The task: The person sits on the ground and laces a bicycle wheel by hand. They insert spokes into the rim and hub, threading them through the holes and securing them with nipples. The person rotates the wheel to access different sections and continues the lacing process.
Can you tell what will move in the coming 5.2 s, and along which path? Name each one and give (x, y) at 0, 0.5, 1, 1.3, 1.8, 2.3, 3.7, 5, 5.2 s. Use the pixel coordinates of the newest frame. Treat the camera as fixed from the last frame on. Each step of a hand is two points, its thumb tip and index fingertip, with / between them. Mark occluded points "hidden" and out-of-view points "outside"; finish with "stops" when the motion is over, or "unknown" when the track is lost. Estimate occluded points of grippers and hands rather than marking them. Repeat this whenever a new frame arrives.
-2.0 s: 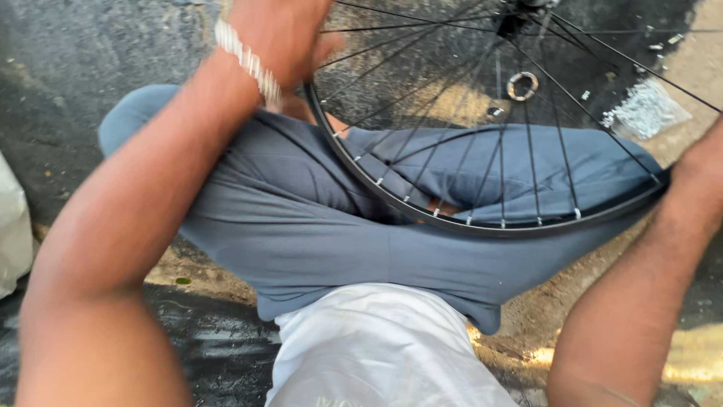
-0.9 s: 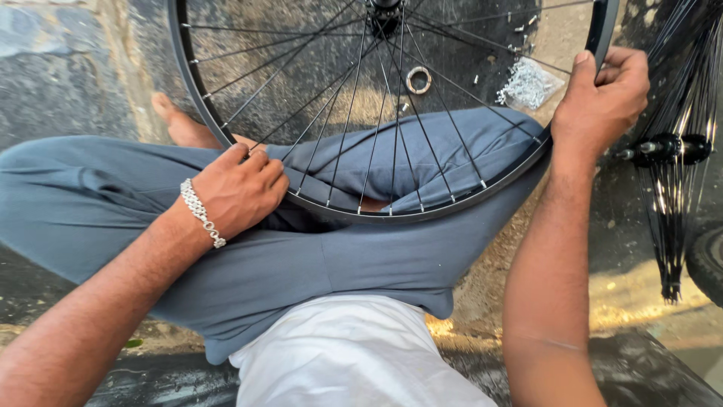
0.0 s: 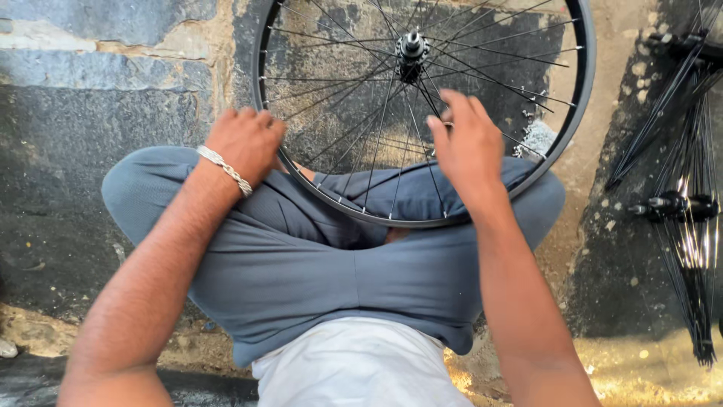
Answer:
black spoked bicycle wheel: (416, 57) (414, 55) (410, 45) (400, 35) (388, 32) (373, 25) (395, 53) stops
left hand: (275, 153)/(273, 136) (378, 187)/(381, 151) (372, 171)/(380, 137) (361, 154)/(372, 124) (352, 152)/(360, 134) (343, 144)/(356, 130) (389, 114)/(390, 129) (390, 122)/(396, 138) (392, 124)/(396, 141)
right hand: (432, 120)/(444, 97) (417, 93)/(420, 91) (421, 79)/(418, 79) (414, 69)/(408, 72) (404, 70)/(398, 65) (386, 58)/(385, 48) (424, 157)/(415, 139) (461, 107)/(459, 87) (439, 62)/(430, 41)

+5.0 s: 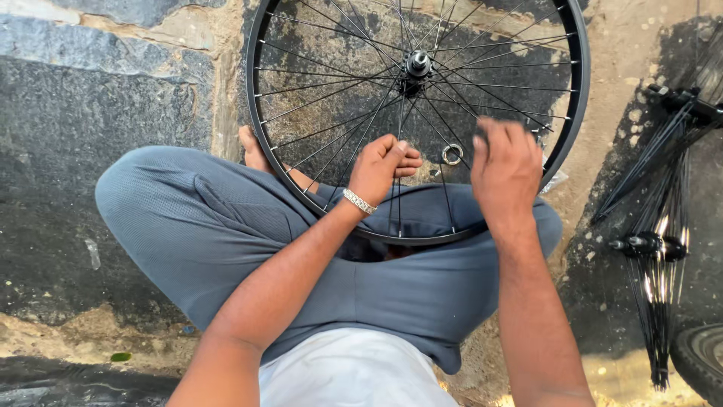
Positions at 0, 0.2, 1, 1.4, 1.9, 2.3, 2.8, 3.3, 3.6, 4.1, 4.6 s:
black spoked bicycle wheel: (416, 72) (417, 72) (416, 71) (415, 73) (415, 73) (417, 71) (418, 72) (416, 85) (416, 91) stops
left hand: (401, 140)/(404, 156) (402, 143)/(404, 159) (403, 142)/(404, 160) (401, 145)/(400, 162) (400, 143)/(400, 160) (401, 149)/(405, 161) (412, 160)/(404, 168) (395, 182)/(404, 179) (395, 185)/(404, 184) stops
right hand: (478, 139)/(478, 119) (460, 91)/(456, 69) (480, 69)/(476, 70) (491, 70)/(484, 67) (491, 106)/(483, 101) (430, 169)/(432, 156) (418, 179)/(412, 169) (422, 195)/(421, 185) (424, 199)/(423, 191) stops

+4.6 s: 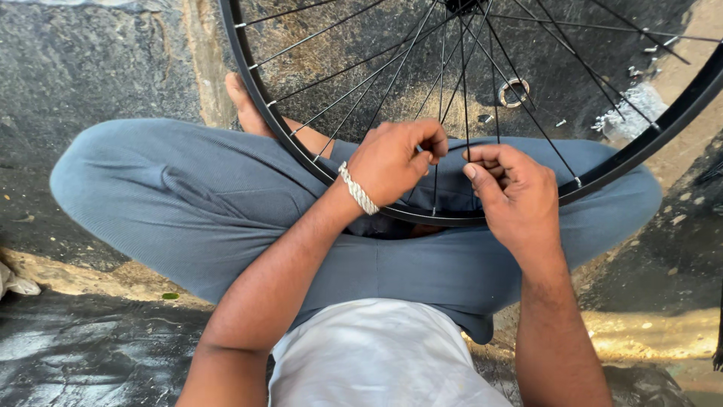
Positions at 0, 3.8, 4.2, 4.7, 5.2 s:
black spoked bicycle wheel: (465, 9) hidden (513, 38) (564, 102) (549, 76)
small silver spoke nipple: hidden hidden (658, 234) (586, 271) (540, 282)
right hand: (469, 166)/(472, 154) (664, 151)/(652, 150) (658, 241)/(655, 233) (588, 284)/(589, 269) (532, 278)/(534, 275)

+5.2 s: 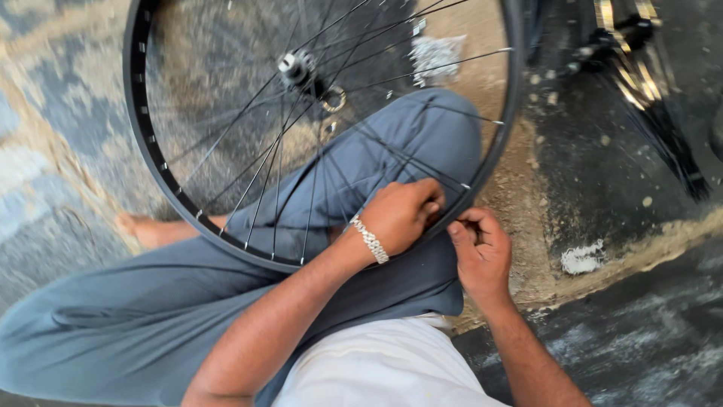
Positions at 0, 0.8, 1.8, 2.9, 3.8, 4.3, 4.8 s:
black spoked bicycle wheel: (314, 77) (315, 82) (311, 81) (310, 75) (301, 86) (304, 83) (307, 80)
small silver spoke nipple: (461, 223) hidden (449, 211) hidden hidden hidden hidden
left hand: (436, 204)/(436, 201) (442, 211)/(441, 207) (438, 203)/(439, 204) (433, 206)/(434, 198) (432, 203)/(430, 196) (435, 200)/(429, 194) (441, 188)/(423, 195)
right hand: (451, 224)/(454, 220) (457, 221)/(461, 220) (450, 217)/(457, 215) (449, 214)/(456, 212) (436, 208)/(443, 209) stops

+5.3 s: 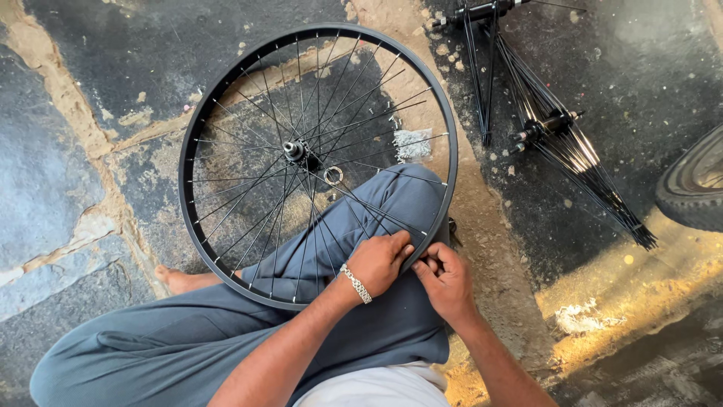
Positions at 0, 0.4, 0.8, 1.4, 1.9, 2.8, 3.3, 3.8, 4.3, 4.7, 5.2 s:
left hand: (411, 246)/(402, 247) (408, 251)/(404, 247) (411, 245)/(402, 248) (409, 249)/(403, 249) (405, 254)/(407, 248) (400, 243)/(398, 240) (393, 250)/(397, 244) (386, 250)/(396, 242) (396, 246)/(392, 243) (388, 253)/(389, 245) (399, 257)/(402, 249)

